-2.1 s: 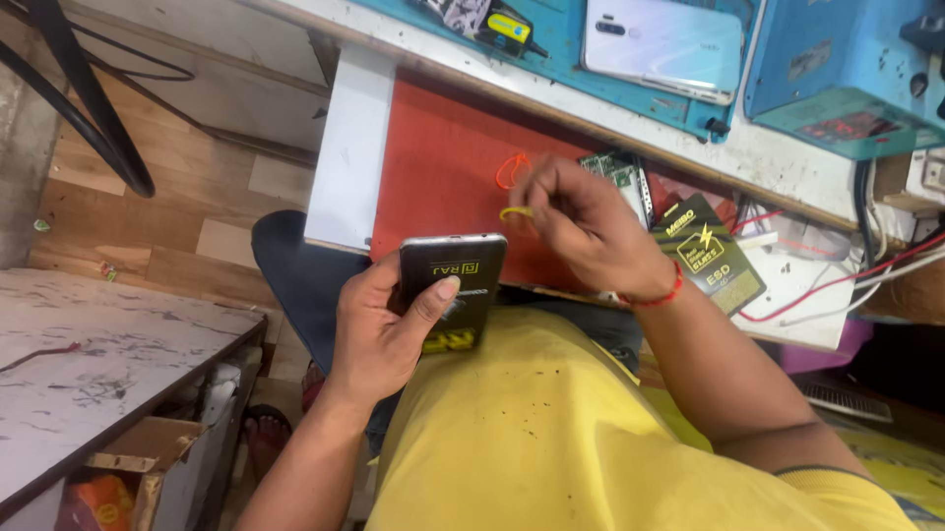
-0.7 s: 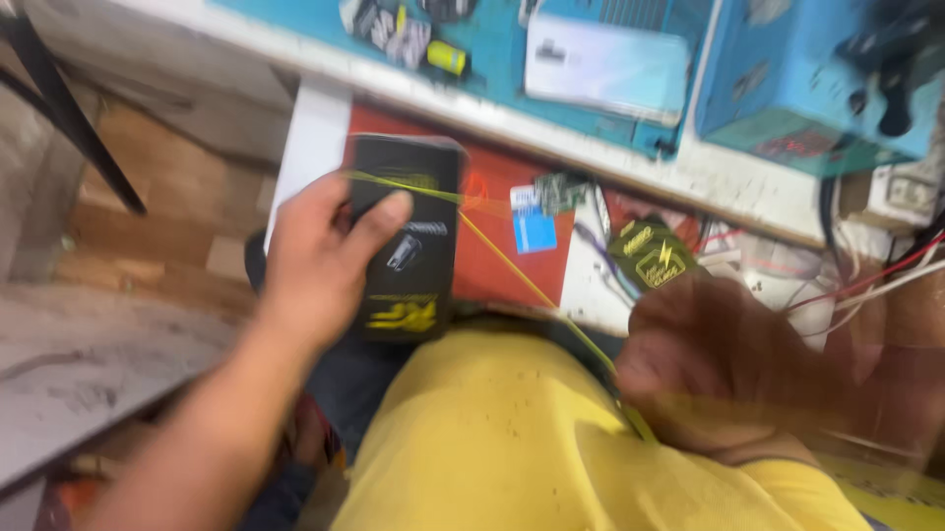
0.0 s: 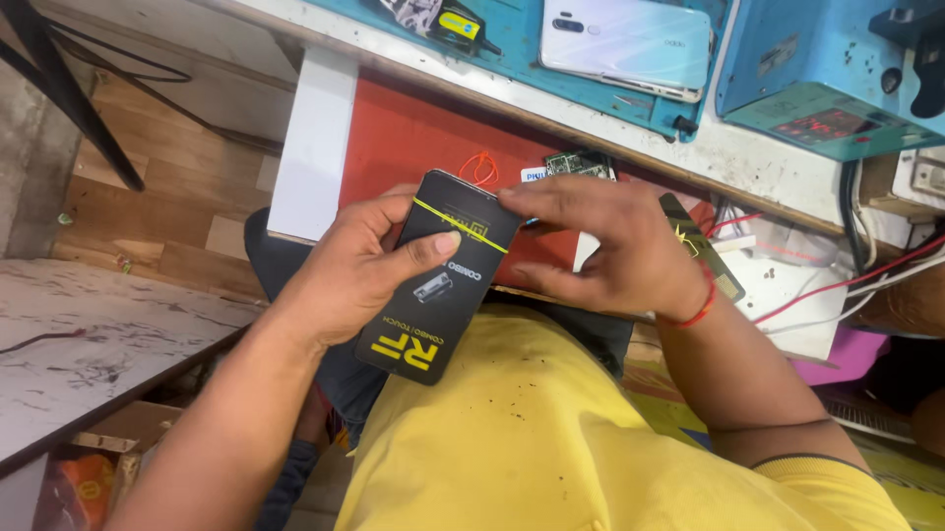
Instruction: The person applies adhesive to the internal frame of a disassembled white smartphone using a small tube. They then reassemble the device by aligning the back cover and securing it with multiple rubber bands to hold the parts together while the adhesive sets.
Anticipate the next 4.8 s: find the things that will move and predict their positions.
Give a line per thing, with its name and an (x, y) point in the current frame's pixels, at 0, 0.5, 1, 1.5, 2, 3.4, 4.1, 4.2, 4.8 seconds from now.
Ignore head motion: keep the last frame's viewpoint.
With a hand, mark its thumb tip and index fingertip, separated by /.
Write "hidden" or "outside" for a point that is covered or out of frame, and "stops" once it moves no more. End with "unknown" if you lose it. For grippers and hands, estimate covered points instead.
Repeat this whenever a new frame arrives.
white smartphone body: (437, 277) (453, 305) (464, 328) (454, 180) (443, 194) (432, 218) (438, 211) (438, 216) (540, 228)
yellow rubber band: (458, 226) (491, 252) (530, 275) (435, 117) (405, 111) (411, 161) (416, 139) (415, 138) (508, 227)
left hand: (455, 242)/(471, 223) (479, 278)/(490, 273) (505, 301)/(503, 299) (335, 234)/(291, 198) (118, 501)/(123, 500) (114, 523)/outside (168, 508)/(167, 519) (186, 493)/(183, 504) (486, 171)/(489, 159)
right hand: (521, 267)/(510, 206) (544, 267)/(521, 211) (482, 219)/(490, 234) (464, 236)/(453, 200) (449, 225)/(449, 218) (435, 267)/(433, 254) (441, 257)/(429, 240) (448, 255)/(434, 239) (552, 221)/(556, 190)

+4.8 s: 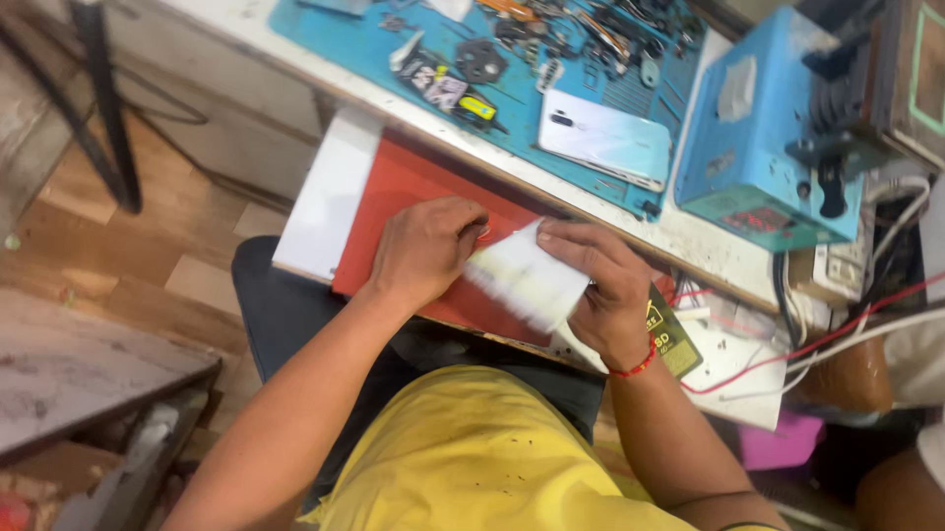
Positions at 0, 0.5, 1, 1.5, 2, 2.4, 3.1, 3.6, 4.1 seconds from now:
white smartphone body: (527, 277) (452, 266) (377, 224) (384, 215) (366, 240) (328, 167) (359, 253) (424, 240) (452, 241)
white phone back cover: (527, 277) (454, 266) (382, 223) (388, 214) (370, 242) (327, 168) (356, 258) (421, 243) (446, 247)
yellow rubber band: (498, 276) (427, 350) (429, 298) (415, 310) (489, 296) hidden hidden (494, 295) (494, 295)
yellow-orange rubber band loops: (483, 230) (421, 220) (421, 220) (421, 220) (421, 220) (421, 220) (421, 220) (421, 220) hidden
left hand: (474, 225)/(477, 215) (442, 283)/(445, 255) (391, 233)/(373, 219) (399, 226)/(375, 220) (375, 255)/(357, 222) (310, 196)/(304, 168) (347, 260)/(349, 237) (414, 242)/(417, 211) (442, 249)/(440, 227)
right hand: (536, 272)/(543, 244) (471, 244)/(456, 243) (468, 297)/(449, 291) (430, 322)/(420, 299) (491, 277)/(486, 253) (439, 243)/(445, 203) (443, 234)/(427, 215) (511, 248)/(510, 213) (497, 234)/(516, 218)

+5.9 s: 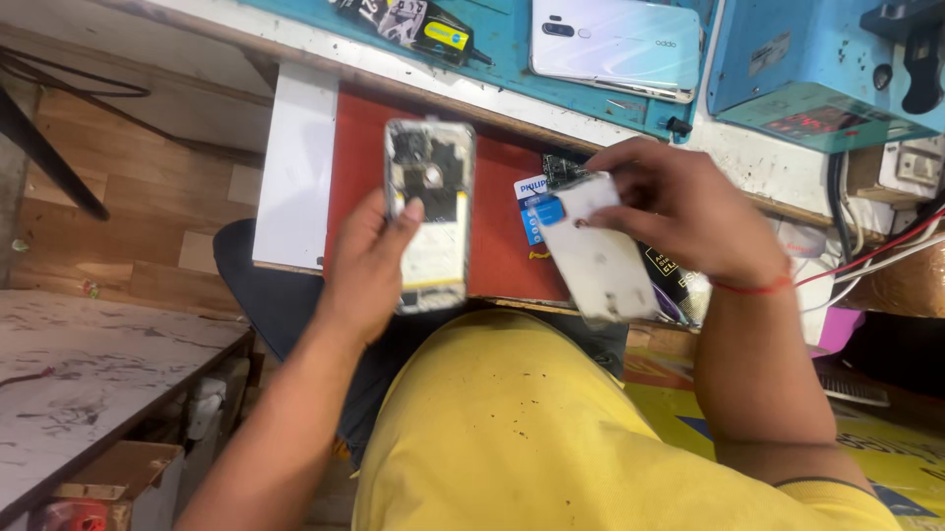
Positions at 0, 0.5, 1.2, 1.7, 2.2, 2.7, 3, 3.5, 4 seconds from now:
white smartphone body: (430, 215) (394, 207) (402, 242) (435, 252) (432, 254) (431, 253) (430, 251) (436, 254) (441, 256)
white phone back cover: (598, 248) (555, 248) stops
black and yellow adhesive tube: (413, 24) (479, 64) (575, 122) (590, 170) (591, 134) (555, 159) (560, 206) (573, 185) (546, 186)
left hand: (419, 206)/(437, 200) (384, 207)/(385, 192) (391, 238)/(400, 228) (423, 246)/(432, 238) (420, 247)/(430, 241) (418, 249)/(428, 238) (419, 247)/(429, 238) (425, 250)/(436, 244) (430, 251)/(443, 249)

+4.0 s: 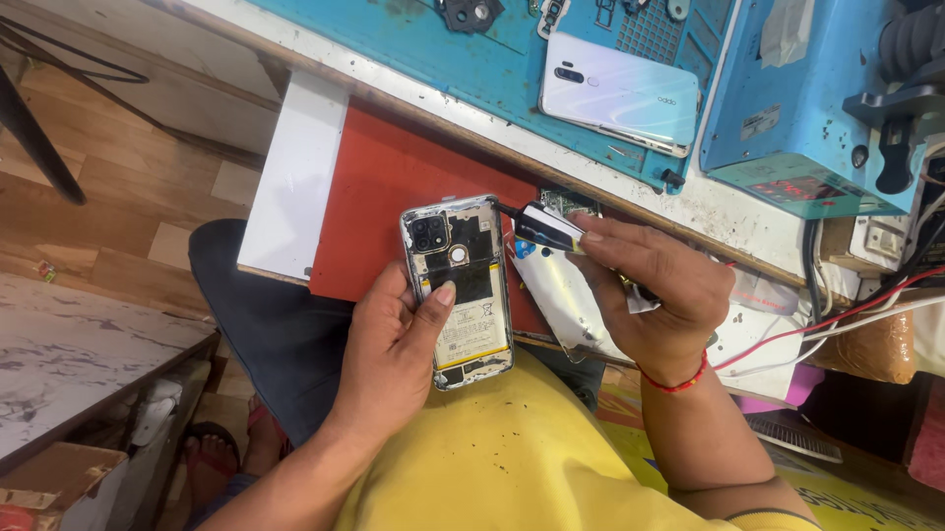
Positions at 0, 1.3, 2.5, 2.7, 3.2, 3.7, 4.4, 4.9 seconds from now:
white smartphone body: (458, 292) (457, 289) (456, 290) (454, 290) (449, 285) (448, 284) (441, 278) (434, 271)
black and yellow adhesive tube: (579, 245) (574, 248) (571, 253) (571, 257) (571, 268) (570, 274) (568, 292) (565, 302)
left hand: (449, 288)/(459, 285) (449, 287)/(458, 283) (444, 288)/(456, 275) (444, 290)/(457, 274) (439, 284)/(453, 272) (439, 285)/(452, 267) (430, 281)/(441, 265) (421, 276)/(433, 261)
right hand: (582, 251)/(591, 242) (586, 245)/(589, 252) (588, 248)/(596, 256) (587, 251)/(597, 262) (590, 259)/(599, 274) (591, 270)/(598, 281) (591, 283)/(597, 299) (589, 294)/(592, 310)

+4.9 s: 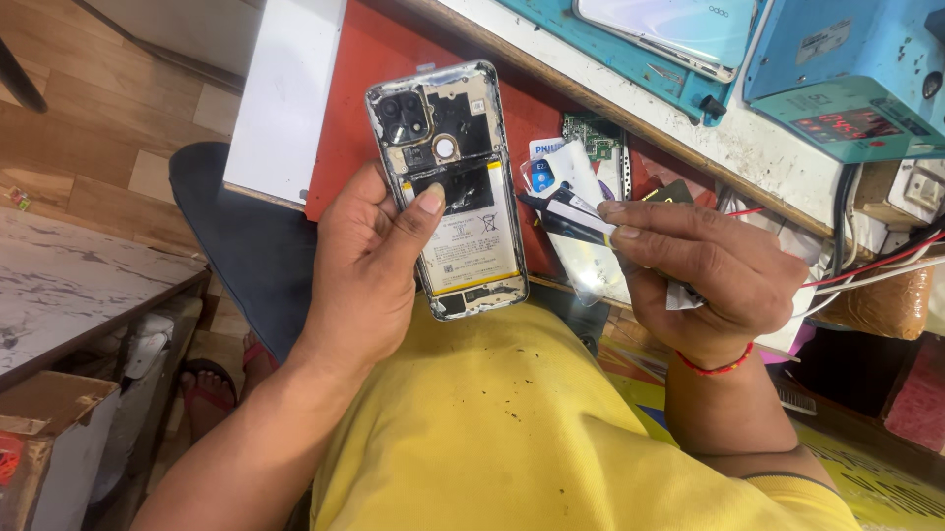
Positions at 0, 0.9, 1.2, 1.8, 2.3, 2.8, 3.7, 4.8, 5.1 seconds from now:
white smartphone body: (449, 190) (436, 177) (426, 167) (417, 160) (408, 152) (397, 144) (401, 135) (429, 118) (438, 119)
black and yellow adhesive tube: (600, 227) (594, 248) (592, 251) (588, 259) (588, 263) (583, 264) (561, 267) (534, 277) (535, 277)
left hand: (435, 194)/(448, 180) (424, 180)/(435, 166) (413, 171)/(426, 154) (403, 166)/(416, 145) (395, 151)/(404, 118) (378, 141)/(390, 110) (381, 130)/(393, 104) (408, 114)/(420, 105) (420, 113)/(430, 100)
right hand: (624, 222)/(629, 237) (618, 242)/(620, 254) (616, 245)/(618, 258) (615, 252)/(618, 265) (613, 258)/(616, 268) (607, 262)/(610, 268) (584, 261)/(584, 271) (564, 269)/(553, 279) (566, 272)/(552, 279)

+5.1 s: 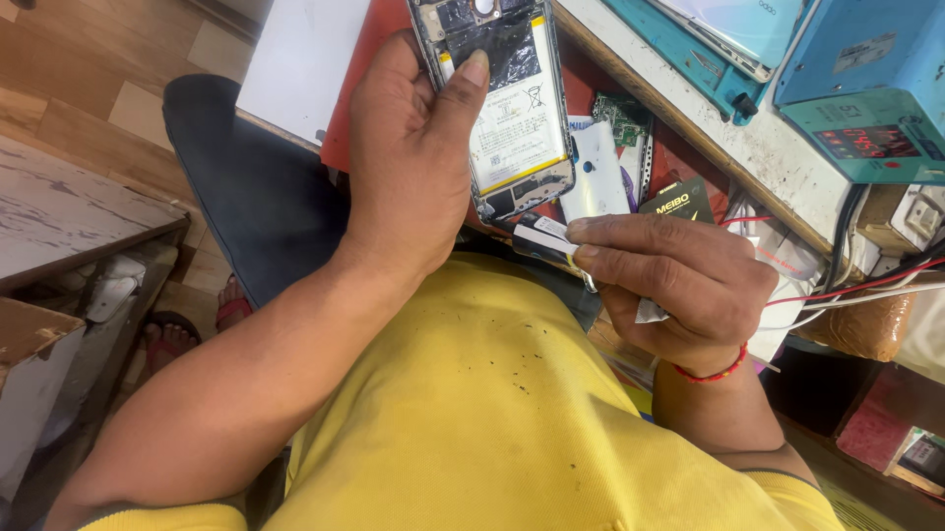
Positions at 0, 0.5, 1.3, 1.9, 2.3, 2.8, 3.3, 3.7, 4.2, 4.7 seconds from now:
white smartphone body: (493, 74) (498, 80) (528, 167) (533, 172) (530, 170) stops
black and yellow adhesive tube: (570, 249) (570, 248) (657, 156) (602, 129) (603, 127) (607, 116) (607, 118) (628, 121) (643, 115) (661, 119)
left hand: (477, 63)/(487, 53) (485, 71)/(491, 59) (519, 164)/(516, 157) (525, 176)/(517, 176) (523, 174)/(510, 182) (526, 170)/(511, 176) (526, 168)/(514, 174) stops
right hand: (601, 249)/(591, 251) (602, 251)/(591, 249) (656, 168)/(686, 150) (615, 130)/(633, 121) (621, 130)/(636, 124) (626, 123)/(644, 121) (627, 126)/(642, 119) (644, 129)/(660, 118) (652, 116)/(670, 109) (670, 134)/(694, 123)

